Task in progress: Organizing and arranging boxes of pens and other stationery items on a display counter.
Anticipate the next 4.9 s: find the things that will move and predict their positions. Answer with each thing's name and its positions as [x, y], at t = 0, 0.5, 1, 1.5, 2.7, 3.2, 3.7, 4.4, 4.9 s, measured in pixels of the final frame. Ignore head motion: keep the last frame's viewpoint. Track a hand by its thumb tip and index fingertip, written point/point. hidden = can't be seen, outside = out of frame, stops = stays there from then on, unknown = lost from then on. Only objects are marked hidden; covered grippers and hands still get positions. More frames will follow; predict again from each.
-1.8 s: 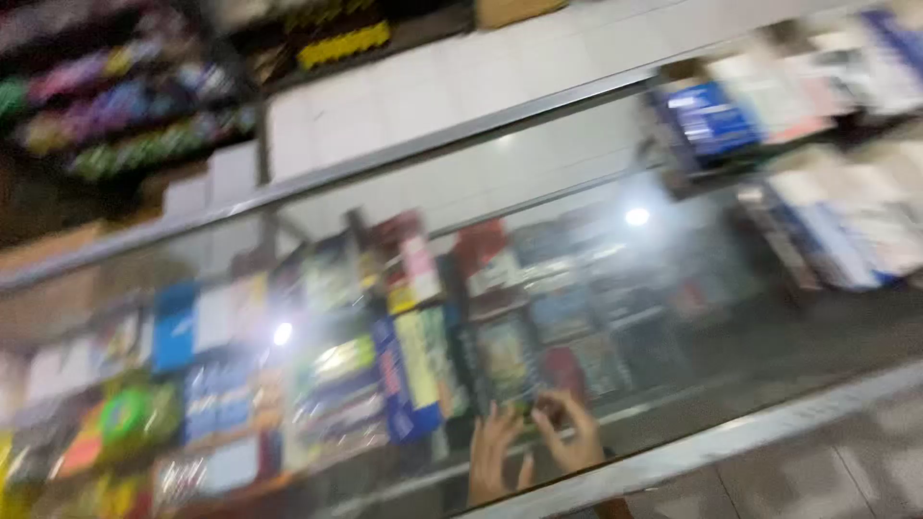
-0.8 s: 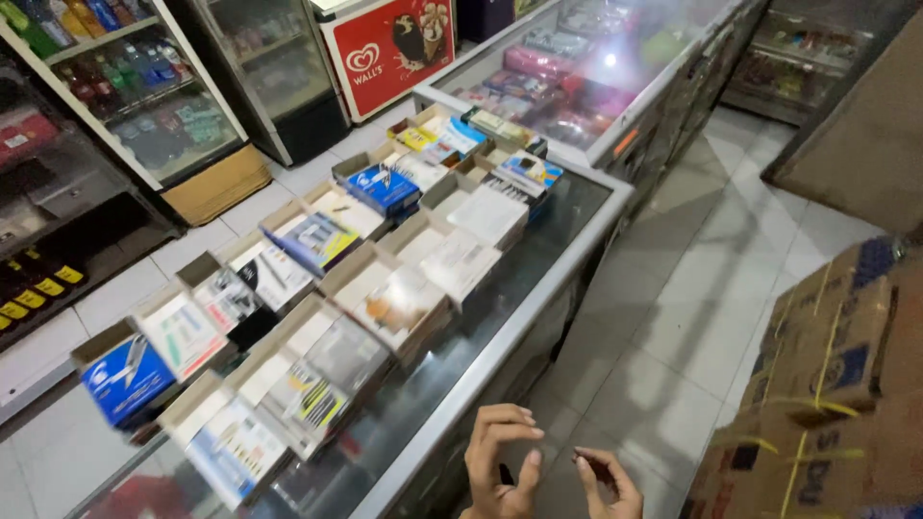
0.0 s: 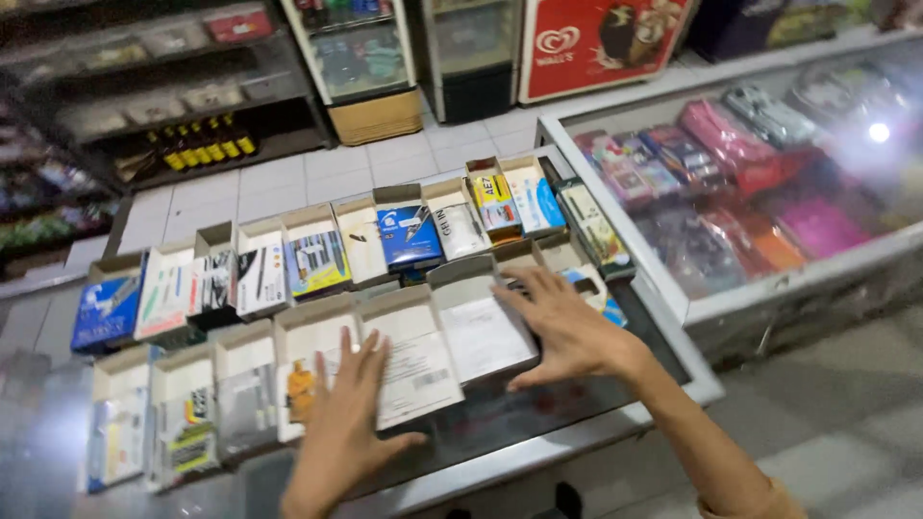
white open box with barcode: [408, 356] [404, 353] [612, 153] [594, 150] [619, 122] stops
white open box with grey interior: [482, 317] [504, 296] [711, 72] [653, 127] [662, 109] stops
blue and yellow pen box: hidden hidden [446, 340] [446, 340] [446, 340] [446, 340] [446, 340] [474, 245] [733, 53]
black and orange marker box: hidden hidden [499, 322] [499, 322] [499, 322] [499, 322] [499, 322] [609, 184] [817, 38]
left hand: [423, 445]/[385, 340] [415, 448]/[384, 336] [612, 240]/[608, 129] [605, 188]/[582, 141] [645, 151]/[598, 94] [570, 240]/[509, 203] [433, 416]/[398, 335] [495, 331]/[458, 227] [744, 121]/[737, 28]
right hand: [513, 392]/[493, 282] [559, 349]/[526, 264] [708, 145]/[741, 61] [680, 165]/[665, 109] [683, 137]/[691, 71] [695, 229]/[664, 188] [528, 366]/[504, 288] [629, 267]/[617, 162] [793, 104]/[820, 31]

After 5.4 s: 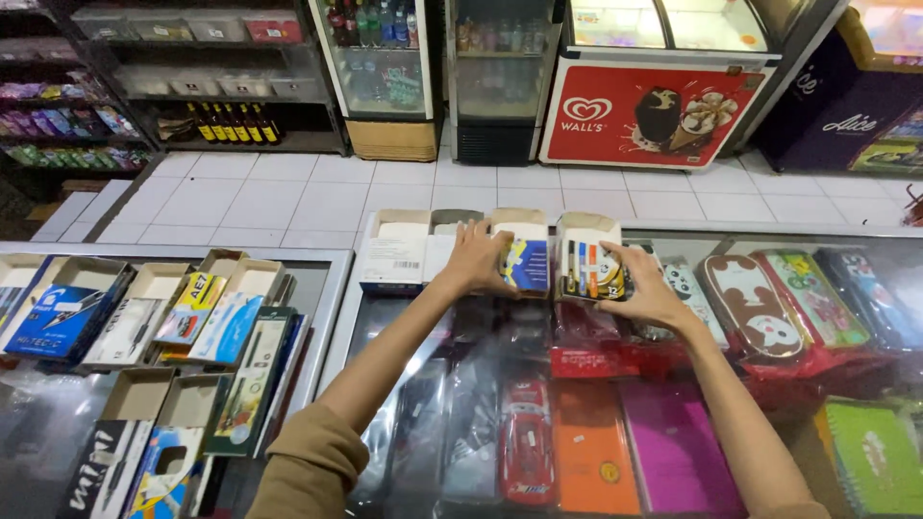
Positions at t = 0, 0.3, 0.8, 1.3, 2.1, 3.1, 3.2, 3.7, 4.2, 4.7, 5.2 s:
black and orange marker box: [588, 258] [578, 255] [582, 250] hidden hidden [574, 238] stops
white Snowman box with orange picture: outside outside outside outside outside outside outside [566, 357] [657, 263] [652, 255] [641, 249]
white open box with faint print: hidden hidden hidden hidden hidden outside [64, 450] [722, 451] [781, 326] [719, 264] [694, 254]
left hand: [518, 299]/[512, 235] [519, 293]/[511, 232] [529, 292]/[512, 212] [439, 424]/[423, 339] outside outside outside [530, 451]/[526, 350] [636, 315]/[639, 248] [640, 300]/[627, 240] [629, 294]/[617, 236]
right hand: [594, 311]/[600, 244] [584, 298]/[585, 237] [584, 295]/[603, 238] [485, 361]/[460, 284] outside outside outside/[99, 441] outside/[764, 467] [764, 400]/[822, 331] [741, 316]/[742, 254] [720, 300]/[716, 240]

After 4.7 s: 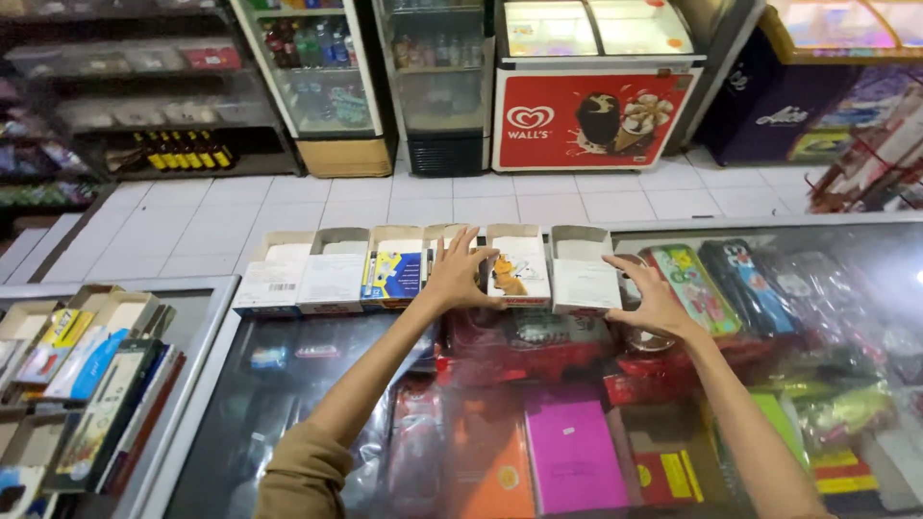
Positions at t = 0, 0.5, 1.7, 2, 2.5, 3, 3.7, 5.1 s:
white Snowman box with orange picture: [516, 265] [506, 260] hidden hidden hidden hidden hidden [482, 269]
white open box with faint print: [584, 270] [562, 262] hidden hidden hidden hidden hidden [529, 270]
grey pen box with yellow and black label: outside outside outside outside outside outside outside [264, 356]
grey pen box: hidden hidden hidden outside outside outside outside [295, 388]
left hand: [504, 310]/[496, 252] [495, 305]/[487, 249] outside outside outside outside outside [247, 408]/[240, 350]
right hand: [605, 319]/[606, 258] [590, 303]/[585, 245] [347, 494]/[306, 443] outside outside outside outside [301, 464]/[315, 374]

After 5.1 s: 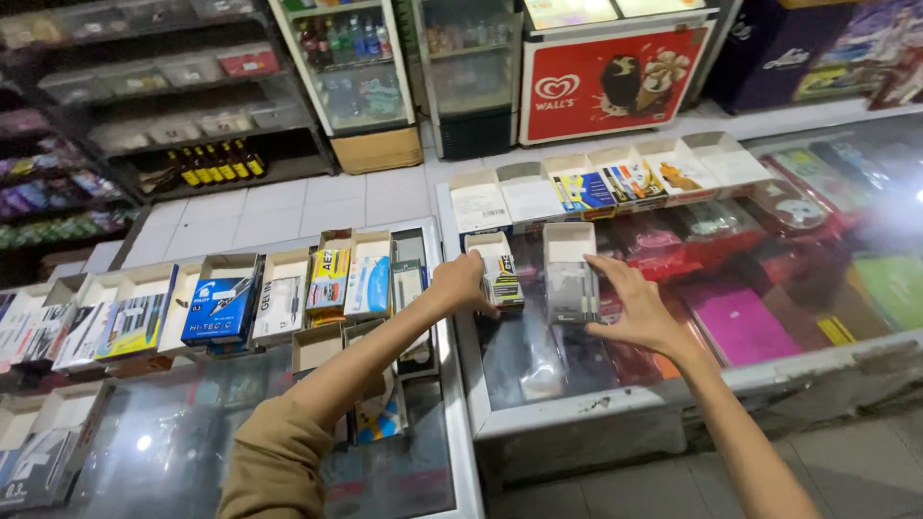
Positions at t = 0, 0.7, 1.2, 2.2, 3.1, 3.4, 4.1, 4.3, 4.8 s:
grey pen box: [571, 272] [536, 262] [532, 249] stops
small blue and white pen box: hidden outside outside outside outside outside outside [394, 474] [609, 246]
black 0.3 pen box: [50, 450] [50, 450] [50, 450] [50, 450] [43, 442] [39, 460] outside outside [783, 399]
left hand: [498, 314]/[472, 270] [491, 313]/[472, 258] [511, 309]/[467, 234] outside outside outside outside/[146, 494] outside/[374, 444] [613, 298]/[586, 236]
right hand: [588, 335]/[586, 258] [560, 304]/[545, 245] [561, 302]/[555, 230] outside/[246, 466] [59, 508]/[84, 412] outside/[87, 431] outside outside [703, 469]/[830, 407]

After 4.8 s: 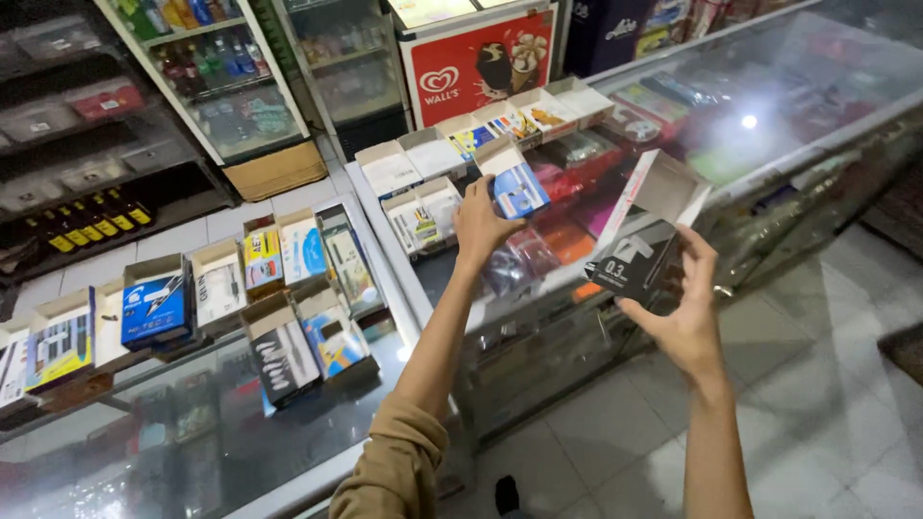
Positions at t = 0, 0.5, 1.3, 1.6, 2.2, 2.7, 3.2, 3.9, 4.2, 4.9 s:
small blue and white pen box: [512, 179] [497, 200] stops
black 0.3 pen box: [648, 231] [561, 175] [523, 185] [521, 185] [521, 177] stops
white and blue Hi-Tech pen box: outside outside outside outside outside outside outside outside outside [432, 498]
left hand: [526, 221]/[492, 176] [514, 235]/[480, 198] [506, 236]/[475, 195] [506, 236]/[474, 195] [513, 247]/[460, 186] outside outside outside outside outside/[151, 491]
right hand: [613, 305]/[677, 227] [577, 227]/[576, 165] [553, 216]/[528, 171] [551, 217]/[526, 171] [545, 195]/[520, 167] outside/[175, 476] outside outside outside outside/[481, 495]

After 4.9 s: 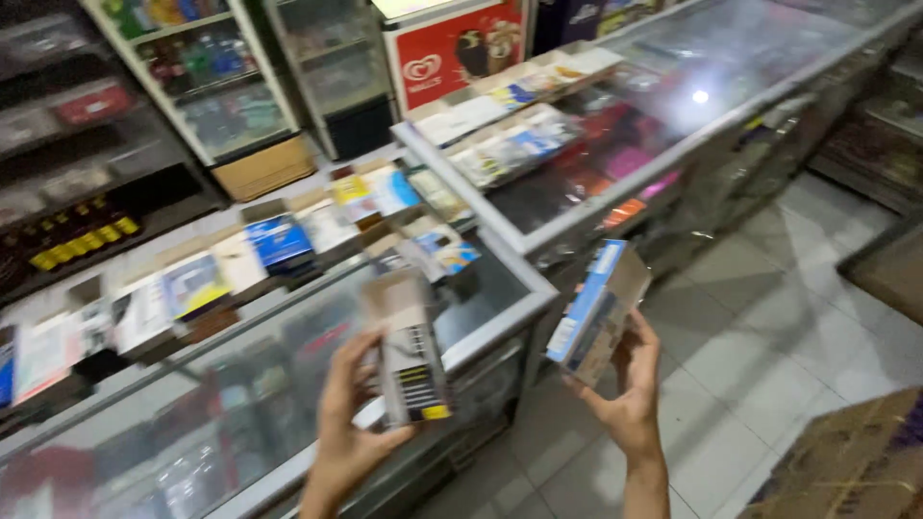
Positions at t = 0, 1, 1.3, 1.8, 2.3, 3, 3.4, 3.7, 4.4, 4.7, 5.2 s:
white and blue Hi-Tech pen box: [597, 311] [759, 94] [674, 64] [614, 89] [607, 102] [599, 109] [608, 104] [618, 94] hidden hidden hidden
black and white pen box with yellow corner: [407, 350] [640, 73] [605, 95] [589, 110] [590, 108] [589, 112] [589, 112] [589, 112] hidden hidden hidden
left hand: [414, 432]/[377, 335] [655, 111]/[627, 66] [615, 127]/[594, 86] [604, 139]/[582, 100] [614, 132]/[581, 96] [501, 159]/[464, 170] [511, 151]/[472, 162] [511, 127]/[484, 132] [611, 194]/[594, 192] [496, 290]/[464, 277] [432, 317]/[375, 262]
right hand: [564, 387]/[626, 312] [731, 154]/[783, 91] [673, 114]/[687, 56] [638, 120]/[613, 78] [631, 128]/[603, 90] [626, 134]/[598, 96] [633, 132]/[603, 92] [639, 106]/[620, 65] [566, 190]/[553, 158] [532, 249]/[514, 205] [457, 292]/[411, 233]

